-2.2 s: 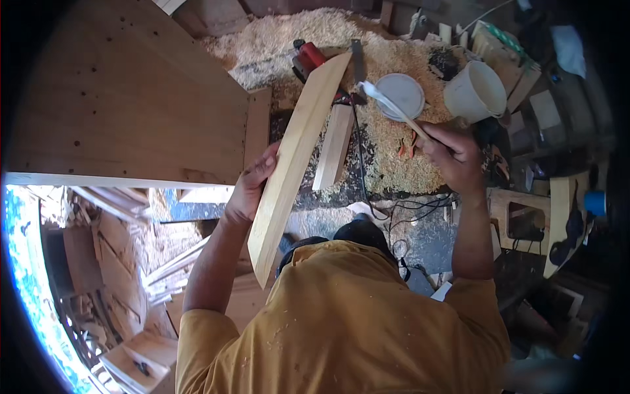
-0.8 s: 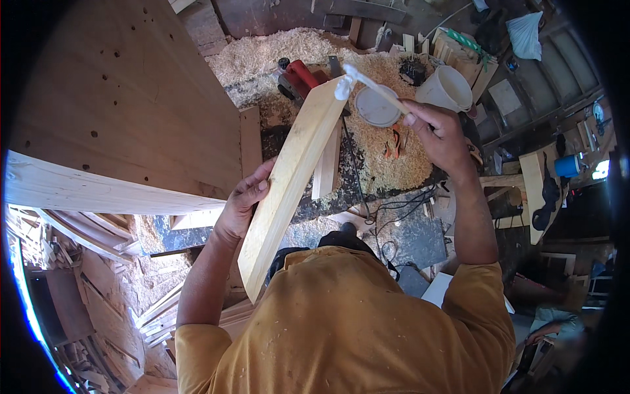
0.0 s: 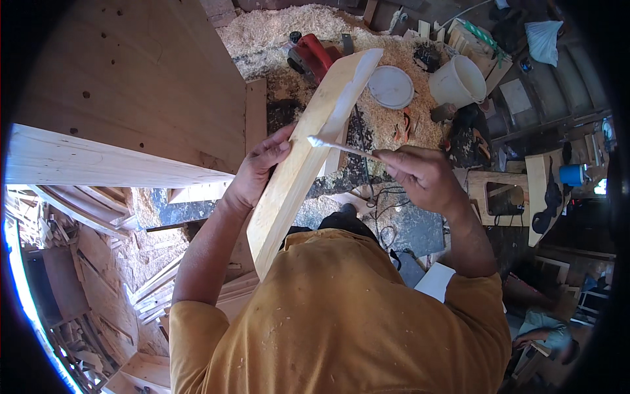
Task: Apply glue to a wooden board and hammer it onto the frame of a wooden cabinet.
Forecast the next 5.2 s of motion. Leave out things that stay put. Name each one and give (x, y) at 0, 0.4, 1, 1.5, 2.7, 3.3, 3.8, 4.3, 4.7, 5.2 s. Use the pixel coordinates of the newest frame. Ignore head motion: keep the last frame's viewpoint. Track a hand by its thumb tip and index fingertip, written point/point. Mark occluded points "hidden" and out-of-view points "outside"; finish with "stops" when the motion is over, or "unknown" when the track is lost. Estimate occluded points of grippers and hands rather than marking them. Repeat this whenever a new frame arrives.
long mitred wooden board: (306, 156) (316, 149) (318, 144) (323, 139) (319, 113) (335, 117) (349, 124) (370, 132) (392, 137) (451, 202)
wooden glue stick: (349, 150) (336, 177) (349, 160) (340, 195) (395, 170) (399, 179) (401, 186) (430, 195) (452, 226) (449, 251)
left hand: (286, 146)/(304, 127) (299, 126)/(315, 113) (307, 113)/(323, 105) (310, 101)/(325, 95) (292, 90)/(295, 91) (313, 98)/(309, 99) (329, 102)/(321, 103) (357, 109)/(355, 107) (394, 128)/(383, 120) (450, 188)/(452, 183)
right hand: (392, 163)/(382, 146) (384, 194)/(369, 177) (388, 183)/(376, 164) (382, 215)/(370, 197) (413, 199)/(414, 177) (410, 214)/(412, 194) (408, 221)/(411, 202) (431, 230)/(435, 215) (442, 255)/(450, 243) (427, 258)/(438, 244)

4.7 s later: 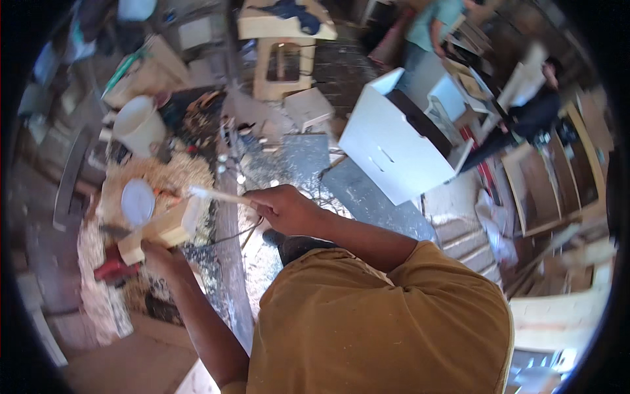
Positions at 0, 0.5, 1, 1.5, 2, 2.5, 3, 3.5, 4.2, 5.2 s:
long mitred wooden board: (162, 231) (195, 203) (233, 195) (296, 189) (288, 188) (283, 197) (281, 195) (265, 202) (162, 270) (133, 249)
wooden glue stick: (224, 197) (241, 211) (307, 144) (327, 107) (321, 104) (309, 130) (310, 111) (293, 156) (140, 110) (146, 127)
left hand: (152, 234)/(151, 236) (172, 215)/(178, 201) (261, 203)/(247, 188) (255, 210)/(274, 193) (289, 219)/(283, 187) (276, 223)/(275, 191) (273, 231)/(274, 196) (265, 232)/(263, 203) (177, 290)/(168, 273) (137, 264)/(139, 254)
right hand: (260, 206)/(245, 197) (242, 243)/(233, 225) (282, 170)/(278, 162) (318, 158)/(312, 151) (321, 144)/(310, 143) (335, 143)/(330, 127) (339, 123)/(330, 113) (320, 153)/(308, 148) (148, 96)/(149, 95) (151, 120)/(155, 120)

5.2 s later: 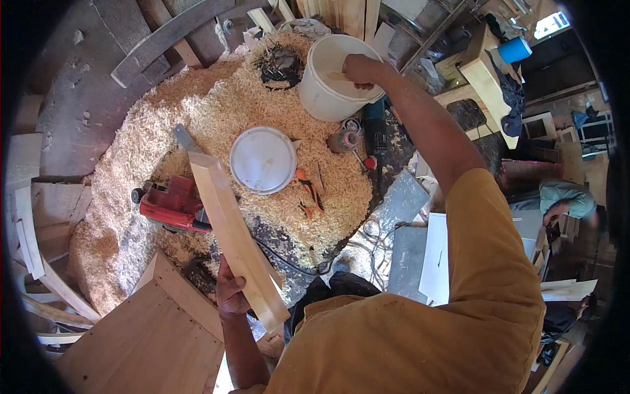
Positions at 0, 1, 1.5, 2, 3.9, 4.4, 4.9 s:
long mitred wooden board: (236, 241) (411, 283) (443, 308) (434, 309) (395, 341) (351, 341) (313, 324)
wooden glue stick: (338, 76) (473, 214) (509, 253) (480, 293) (408, 366) (382, 365) (408, 157)
left hand: (242, 281)/(236, 244) (396, 328)/(398, 276) (423, 347)/(430, 301) (413, 348)/(423, 292) (393, 350)/(406, 317) (343, 357)/(354, 321) (309, 359)/(308, 321)
right hand: (352, 77)/(355, 81) (492, 235)/(491, 224) (513, 269)/(516, 260) (489, 303)/(493, 298) (440, 357)/(435, 359) (413, 365)/(402, 366) (435, 180)/(425, 167)

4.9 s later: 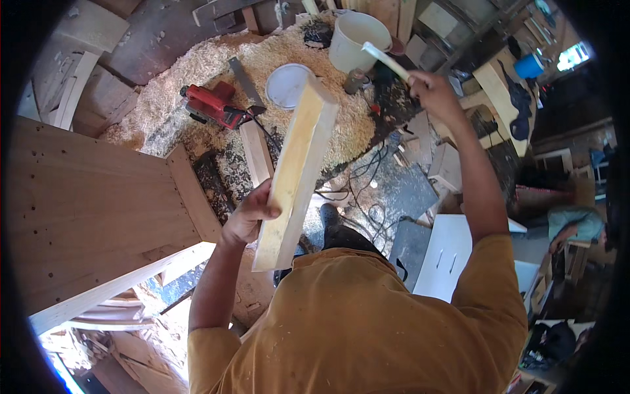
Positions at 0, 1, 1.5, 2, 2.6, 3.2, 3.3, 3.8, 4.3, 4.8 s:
long mitred wooden board: (295, 177) (241, 285) (236, 324) (244, 345) (194, 280) (187, 266) (188, 264) (185, 263) (188, 260) (189, 258)
left hand: (279, 216)/(292, 184) (237, 312)/(258, 282) (228, 339)/(251, 318) (225, 343)/(255, 331) (177, 306)/(179, 303) (171, 276)/(165, 273) stops
right hand: (410, 79)/(405, 75) (247, 253)/(231, 246) (260, 250)/(248, 211) (263, 282)/(255, 279) (236, 256)/(230, 250) (229, 242)/(228, 233) (229, 241)/(229, 229) (222, 239)/(222, 220) (233, 235)/(241, 215) (244, 230)/(256, 212)

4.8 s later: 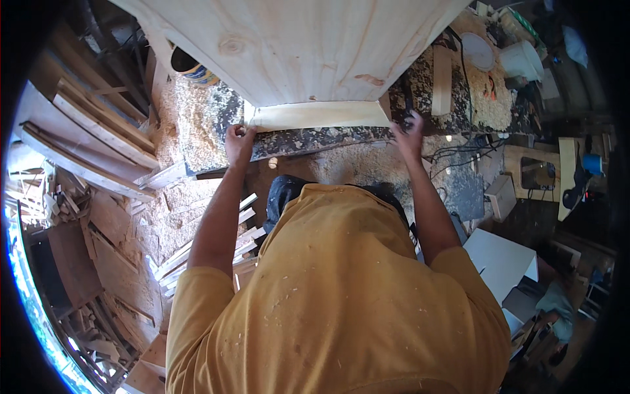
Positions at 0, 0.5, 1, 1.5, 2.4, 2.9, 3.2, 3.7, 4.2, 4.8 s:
claw hammer: (408, 95) (408, 95) (408, 95) (408, 95) (433, 196) (418, 230) (406, 236) (406, 211) (405, 206) (417, 202)
left hand: (253, 130)/(241, 128) (232, 148)/(244, 148) (223, 144)/(241, 141) (203, 125)/(198, 127) (207, 120)/(208, 119) (215, 101)/(213, 98) (221, 104)/(219, 103) (227, 96)/(225, 94) (237, 85)/(234, 81) (221, 111)/(221, 103)
right hand: (393, 126)/(414, 116) (436, 127)/(420, 116) (442, 136)/(439, 131) (396, 78)/(401, 64) (422, 197)/(421, 196) (408, 227)/(405, 227) (400, 232)/(396, 233) (398, 207)/(394, 210) (399, 201)/(397, 202) (417, 198)/(410, 202)

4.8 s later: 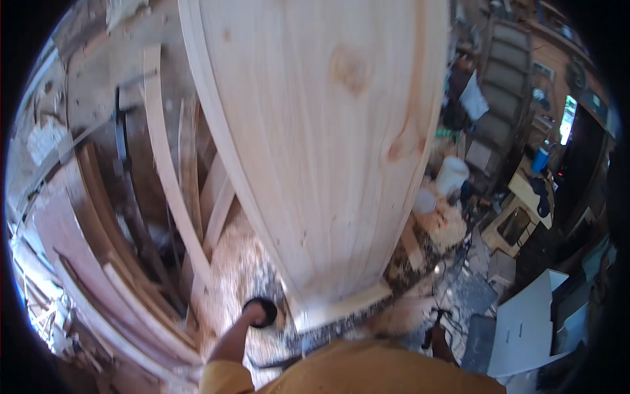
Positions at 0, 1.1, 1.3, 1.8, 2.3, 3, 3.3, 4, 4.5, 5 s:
claw hammer: (433, 327) (417, 268) (406, 268) (404, 272) (406, 273) (415, 261) (416, 259) (397, 280) (391, 287) (389, 286)
small nails: hidden (366, 320) (362, 306) (356, 312) (377, 304) (385, 295) (384, 292) hidden hidden hidden
left hand: (270, 318)/(267, 313) (368, 317)/(366, 316) (364, 307)/(362, 305) (357, 311)/(354, 310) (378, 304)/(376, 304) (385, 295)/(384, 294) (385, 291)/(384, 291) (396, 284)/(390, 287) (397, 283)/(384, 293) (395, 284)/(391, 286)
right hand: (432, 325)/(429, 330) (416, 279)/(419, 279) (405, 278)/(407, 277) (401, 273)/(403, 272) (403, 273)/(405, 272) (418, 266)/(419, 264) (420, 263)/(421, 261) (407, 261)/(397, 267) (399, 265)/(390, 277) (397, 264)/(387, 276)

